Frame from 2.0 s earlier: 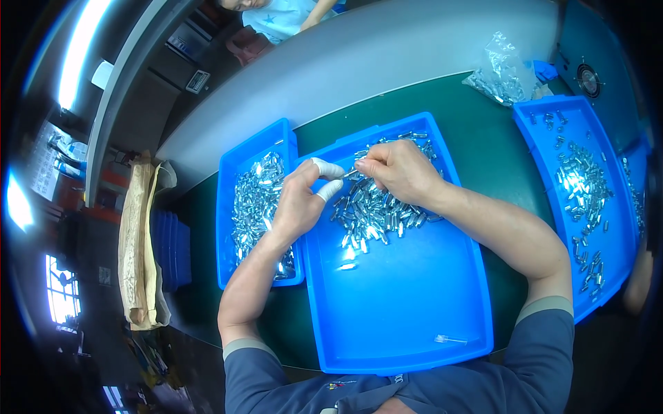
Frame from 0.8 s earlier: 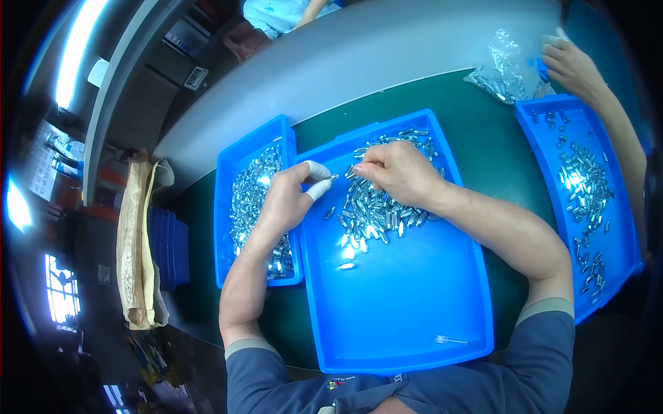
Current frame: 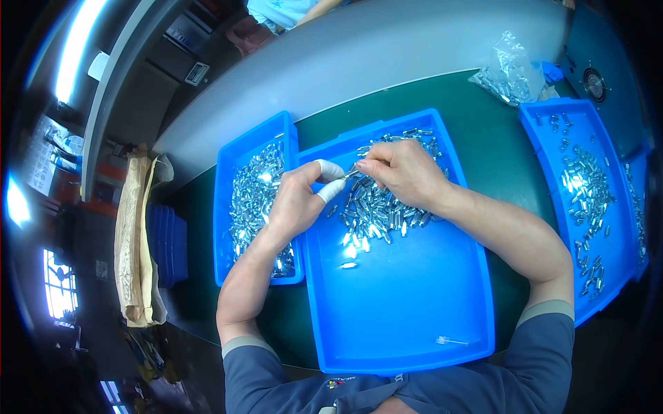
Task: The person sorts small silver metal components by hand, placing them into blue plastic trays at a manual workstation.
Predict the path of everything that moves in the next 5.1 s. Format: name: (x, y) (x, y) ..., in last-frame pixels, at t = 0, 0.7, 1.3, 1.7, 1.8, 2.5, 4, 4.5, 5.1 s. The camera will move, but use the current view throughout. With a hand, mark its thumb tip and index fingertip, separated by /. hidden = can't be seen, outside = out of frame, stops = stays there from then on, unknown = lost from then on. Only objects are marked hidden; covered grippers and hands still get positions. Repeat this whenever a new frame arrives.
thin steel pin gauge: (353, 171) (358, 159) (353, 173) (352, 180) (351, 181) (361, 141) (380, 82) (349, 171) (357, 169)
small silver metal cone: (345, 177) (281, 183) hidden hidden hidden hidden hidden hidden hidden
small silver metal cone: (333, 211) (333, 211) (334, 199) (345, 186) (345, 187) (323, 182) hidden hidden hidden
left hand: (342, 185)/(337, 175) (297, 174)/(293, 167) (333, 207)/(331, 199) (342, 194)/(337, 183) (343, 195)/(337, 183) (317, 188)/(313, 180) (414, 223)/(416, 207) (343, 172)/(343, 160) (334, 163)/(340, 163)
right hand: (360, 164)/(373, 176) (363, 153)/(378, 169) (359, 166)/(373, 178) (357, 174)/(371, 183) (356, 175)/(370, 183) (364, 138)/(372, 158) (396, 72)/(386, 103) (356, 166)/(361, 173) (363, 165)/(368, 171)

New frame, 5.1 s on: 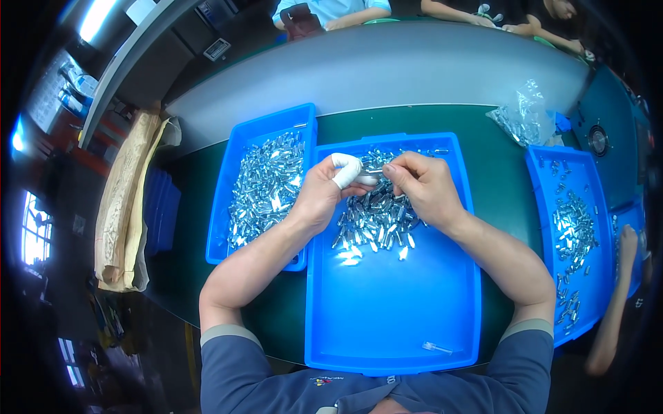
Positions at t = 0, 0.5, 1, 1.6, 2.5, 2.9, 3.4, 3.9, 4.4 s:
thin steel pin gauge: (378, 172) (380, 166) (378, 172) (379, 160) (363, 198) (364, 194) (363, 197) (363, 190) (360, 196)
small silver metal cone: (362, 173) (368, 168) (366, 173) (284, 156) hidden hidden hidden hidden hidden
left hand: (356, 162)/(360, 164) (361, 168)/(365, 164) (364, 172)/(365, 167) (295, 161)/(290, 150) (352, 212)/(349, 199) (353, 210)/(350, 198) (353, 210)/(351, 201) (307, 195)/(308, 176) (336, 204)/(340, 190)
right hand: (386, 169)/(386, 176) (391, 165)/(392, 171) (387, 169)/(390, 177) (386, 155)/(391, 174) (367, 198)/(373, 199) (370, 194)/(377, 198) (370, 193)/(381, 202) (370, 186)/(375, 194) (367, 193)/(374, 197)

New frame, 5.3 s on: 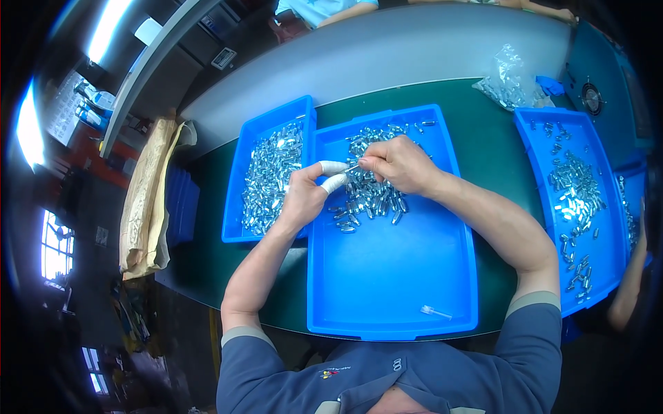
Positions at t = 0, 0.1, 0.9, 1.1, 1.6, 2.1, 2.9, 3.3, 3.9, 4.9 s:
left hand: (344, 178)/(345, 167) (345, 179)/(346, 167) (326, 211)/(335, 195) (331, 210)/(339, 199) (333, 173)/(330, 164) (338, 176)/(339, 167) (333, 219)/(336, 198) (342, 215)/(341, 204) (344, 220)/(347, 210) (334, 157)/(334, 151)

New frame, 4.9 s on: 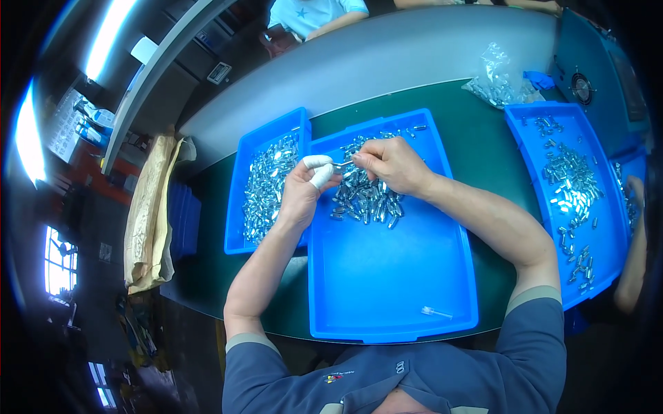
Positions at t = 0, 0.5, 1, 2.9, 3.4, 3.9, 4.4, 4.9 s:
small silver metal cone: hidden hidden hidden (335, 171) (339, 175) (308, 172) hidden hidden
left hand: (330, 166)/(329, 161) (340, 174)/(341, 165) (338, 181)/(339, 173) (328, 173)/(331, 166) (339, 180)/(340, 170) (310, 179)/(307, 169) (340, 219)/(340, 210) (333, 216)/(328, 203)

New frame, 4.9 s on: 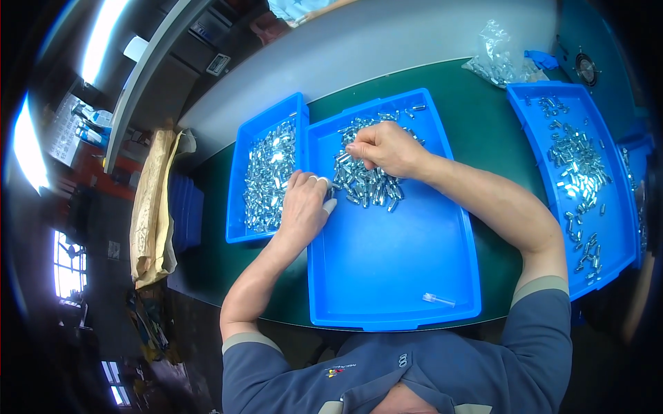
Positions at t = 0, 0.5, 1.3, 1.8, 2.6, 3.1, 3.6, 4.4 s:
thin steel pin gauge: (344, 154) (343, 162) (342, 159) (342, 164) (342, 169) (340, 157) (342, 161) hidden
small silver metal cone: (331, 193) (337, 170) hidden hidden hidden hidden hidden hidden
left hand: (333, 201)/(326, 188) (337, 179)/(333, 166) (306, 175)/(306, 162) (333, 193)/(331, 186) (335, 184)/(331, 174) (289, 167)/(284, 155) (330, 179)/(327, 172) (350, 167)/(347, 163)
right hand: (347, 147)/(360, 160) (347, 156)/(361, 166) (347, 154)/(361, 165) (346, 160)/(361, 168) (344, 165)/(359, 169) (346, 149)/(361, 161) (347, 156)/(361, 163) (348, 173)/(357, 172)

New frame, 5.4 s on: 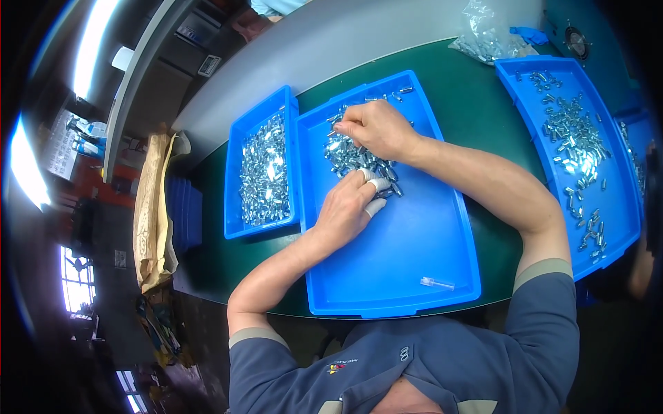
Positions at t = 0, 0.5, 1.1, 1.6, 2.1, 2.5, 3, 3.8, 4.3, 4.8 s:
thin steel pin gauge: (331, 132) (331, 135) (331, 150) (331, 159) (332, 127) (329, 133) (330, 149) (329, 128) (329, 128) (330, 145)
small silver metal cone: hidden hidden hidden hidden hidden (364, 178) (324, 155) hidden hidden hidden
small silver metal cone: hidden hidden hidden hidden hidden hidden hidden (401, 188) (391, 189) (324, 152)
left hand: (382, 202)/(384, 187) (363, 199)/(361, 189) (328, 165)/(321, 160) (328, 171)/(322, 165) (303, 168)/(296, 159) (361, 184)/(358, 176) (325, 162)/(320, 153) (272, 164)/(264, 150) (379, 190)/(385, 179) (325, 158)/(319, 149)
right hand: (336, 127)/(347, 133) (336, 129)/(347, 135) (335, 144)/(348, 151) (335, 152)/(349, 154) (336, 121)/(347, 133) (334, 126)/(343, 135) (335, 142)/(350, 149) (333, 122)/(345, 133) (334, 123)/(344, 133) (335, 139)/(350, 146)

